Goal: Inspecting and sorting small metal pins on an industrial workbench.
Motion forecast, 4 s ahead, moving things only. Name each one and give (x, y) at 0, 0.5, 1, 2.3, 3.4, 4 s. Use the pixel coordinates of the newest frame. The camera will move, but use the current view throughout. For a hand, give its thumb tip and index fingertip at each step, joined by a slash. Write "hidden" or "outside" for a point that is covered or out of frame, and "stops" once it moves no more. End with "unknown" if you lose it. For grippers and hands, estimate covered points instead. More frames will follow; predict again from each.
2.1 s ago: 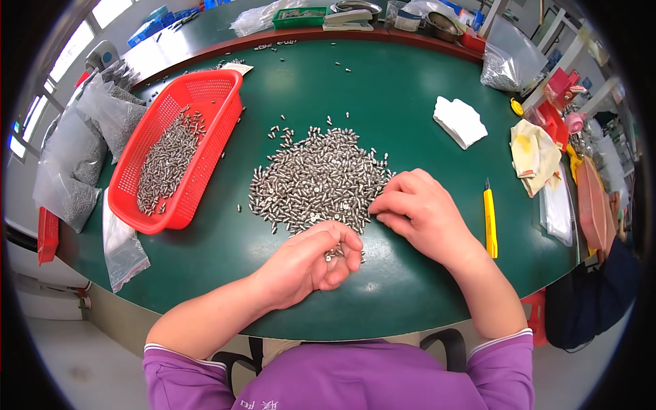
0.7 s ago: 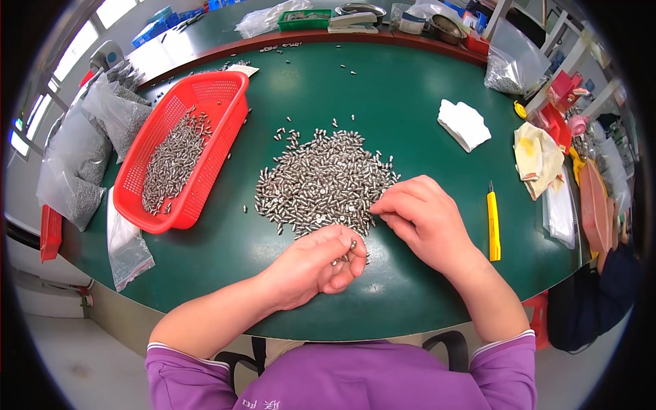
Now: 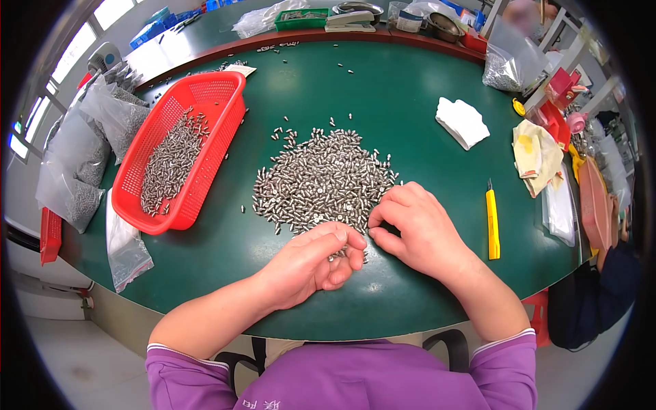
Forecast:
small metal pin: (367, 230) (359, 242) hidden hidden hidden hidden
left hand: (342, 231)/(363, 244) (354, 244)/(356, 248) (346, 236)/(362, 245) (343, 230)/(363, 240) (363, 250)/(378, 259) (365, 241)/(380, 250)
right hand: (381, 233)/(381, 223) (365, 243)/(363, 235) (410, 189)/(404, 176) (420, 180)/(393, 155) (365, 81)/(349, 78) (335, 118)/(299, 113)

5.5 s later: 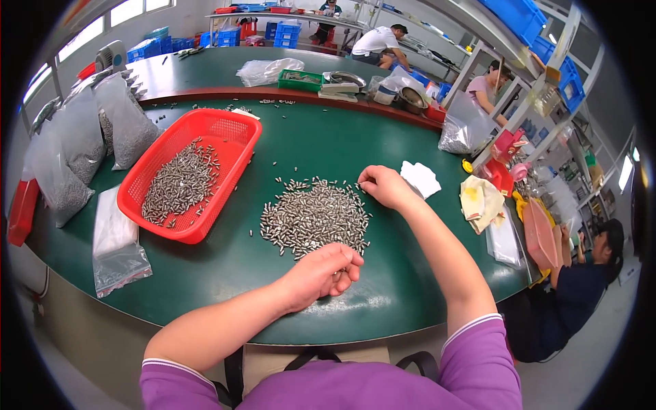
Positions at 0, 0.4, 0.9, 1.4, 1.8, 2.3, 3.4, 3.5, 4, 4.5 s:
handful of small metal pins: hidden hidden (329, 253) (331, 248) (336, 256) (336, 253) (337, 265) (336, 265) (339, 276) (334, 272)
small metal pin: hidden hidden hidden (366, 225) (354, 254) hidden hidden hidden hidden hidden
left hand: (350, 253)/(360, 262) (348, 250)/(357, 259) (337, 235)/(347, 242) (341, 252)/(348, 248) (348, 260)/(348, 260) (346, 257)/(349, 259) (349, 269)/(351, 265) (350, 269)/(351, 267) (345, 263)/(349, 270) (337, 257)/(351, 268)
right hand: (363, 186)/(363, 181) (355, 181)/(355, 178) (403, 198)/(403, 194) (368, 232)/(367, 212) (360, 256)/(357, 233) (373, 238)/(370, 217) (361, 269)/(357, 253) (360, 267)/(358, 246) (368, 252)/(365, 229) (379, 251)/(377, 245)

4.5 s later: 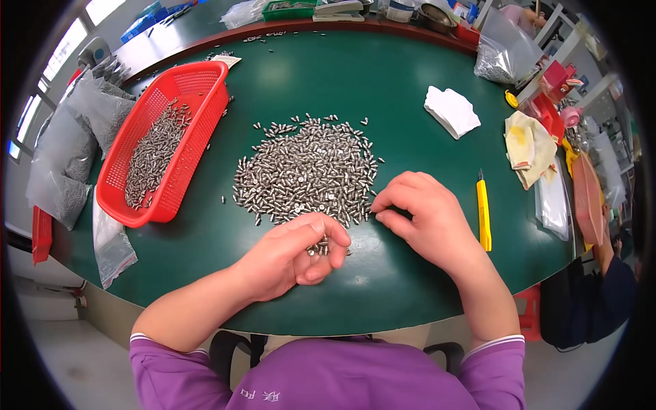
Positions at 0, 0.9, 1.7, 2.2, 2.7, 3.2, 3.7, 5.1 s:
small metal pin: (372, 212) (346, 245) hidden hidden hidden hidden hidden hidden
small metal pin: hidden hidden hidden hidden (363, 222) (360, 230) (346, 243) hidden
left hand: (322, 227)/(343, 241) (339, 245)/(343, 242) (327, 230)/(344, 240) (342, 248)/(343, 248) (328, 228)/(347, 241) (339, 245)/(348, 243) (342, 244)/(345, 244) (330, 229)/(345, 240)
right hand: (388, 212)/(386, 205) (352, 245)/(350, 228) (382, 213)/(382, 205) (349, 247)/(346, 241) (373, 224)/(380, 212) (366, 230)/(364, 223) (350, 243)/(346, 235) (378, 218)/(376, 210)

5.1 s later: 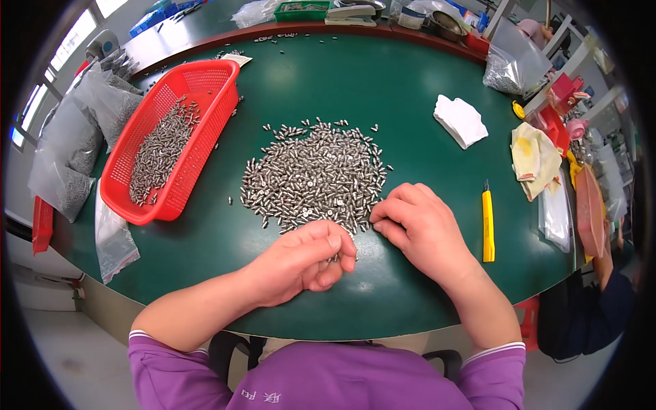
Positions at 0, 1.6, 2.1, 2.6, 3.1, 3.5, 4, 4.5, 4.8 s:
handful of small metal pins: (334, 257) (330, 249) (333, 259) (327, 243) (329, 246) (331, 246) (328, 246) (332, 260) (329, 262)
small metal pin: (371, 225) (354, 251) (343, 248) hidden hidden hidden hidden hidden hidden
small metal pin: hidden hidden (364, 229) (358, 244) hidden hidden hidden hidden hidden
small metal pin: hidden hidden hidden hidden hidden (364, 224) (352, 251) (340, 248) hidden
left hand: (337, 235)/(352, 247) (349, 254)/(351, 251) (338, 239)/(352, 255) (344, 247)/(350, 249) (346, 248)/(351, 253) (343, 245)/(354, 252) (347, 251)/(349, 251) (338, 243)/(349, 255) (334, 239)/(344, 255)
right hand: (384, 225)/(382, 218) (359, 251)/(356, 243) (377, 230)/(372, 221) (367, 245)/(366, 235) (370, 230)/(366, 222) (379, 225)/(374, 218) (359, 250)/(355, 242) (381, 214)/(377, 206) (374, 229)/(372, 221)

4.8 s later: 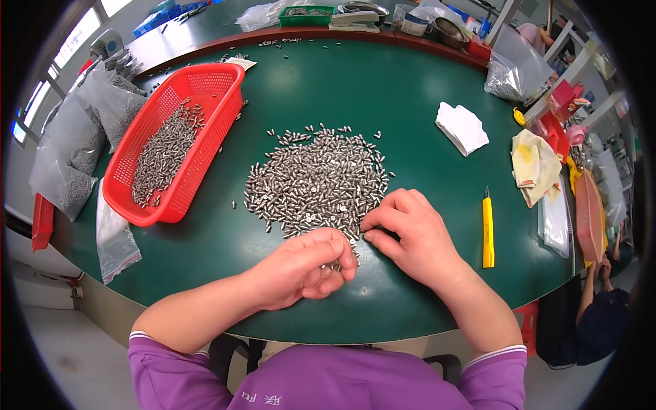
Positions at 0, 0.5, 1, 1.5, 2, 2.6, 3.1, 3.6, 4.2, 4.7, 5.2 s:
handful of small metal pins: (331, 266) (330, 265) (332, 256) (334, 270) (332, 270) (329, 269) (328, 253) (332, 266) (332, 253) (335, 270) (330, 252)
small metal pin: hidden (361, 238) (356, 258) (348, 256) hidden hidden hidden hidden hidden hidden hidden
small metal pin: hidden hidden hidden hidden hidden hidden hidden (370, 224) (361, 253) (348, 254) hidden
left hand: (337, 243)/(346, 260) (340, 239)/(349, 254) (353, 258)/(352, 260) (344, 247)/(355, 261) (344, 247)/(354, 259) (342, 242)/(347, 256) (352, 254)/(353, 258) (339, 241)/(353, 258) (351, 256)/(354, 258) (346, 249)/(357, 262) (346, 250)/(351, 256)
right hand: (375, 234)/(374, 227) (374, 240)/(376, 232) (361, 258)/(358, 251) (379, 227)/(377, 218) (377, 233)/(376, 223) (375, 237)/(373, 228) (368, 244)/(363, 234) (383, 228)/(380, 219) (365, 253)/(364, 245) (383, 220)/(379, 212) (374, 238)/(374, 229)

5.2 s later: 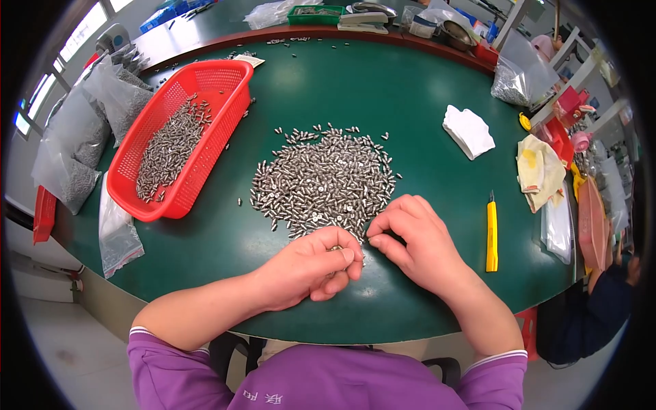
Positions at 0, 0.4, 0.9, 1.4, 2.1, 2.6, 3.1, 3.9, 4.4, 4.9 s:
handful of small metal pins: (336, 252) (338, 255) (339, 267) (337, 268) (337, 250) (339, 254) (340, 265) (338, 252) (341, 267) (338, 265)
small metal pin: hidden hidden (383, 212) (386, 220) (374, 248) (362, 257) hidden hidden hidden hidden
left hand: (353, 251)/(357, 256) (360, 259)/(358, 261) (350, 247)/(362, 260) (348, 245)/(355, 261) (354, 253)/(358, 258) (359, 258)/(359, 260) (348, 244)/(363, 259) (358, 255)/(358, 255) (350, 244)/(362, 259) (347, 239)/(358, 257)
right hand: (380, 239)/(380, 230) (364, 260)/(359, 251) (396, 216)/(394, 208) (394, 227)/(394, 216) (378, 248)/(374, 241) (367, 251)/(360, 240) (389, 228)/(385, 217) (368, 257)/(368, 231) (412, 207)/(400, 188) (394, 228)/(381, 212)

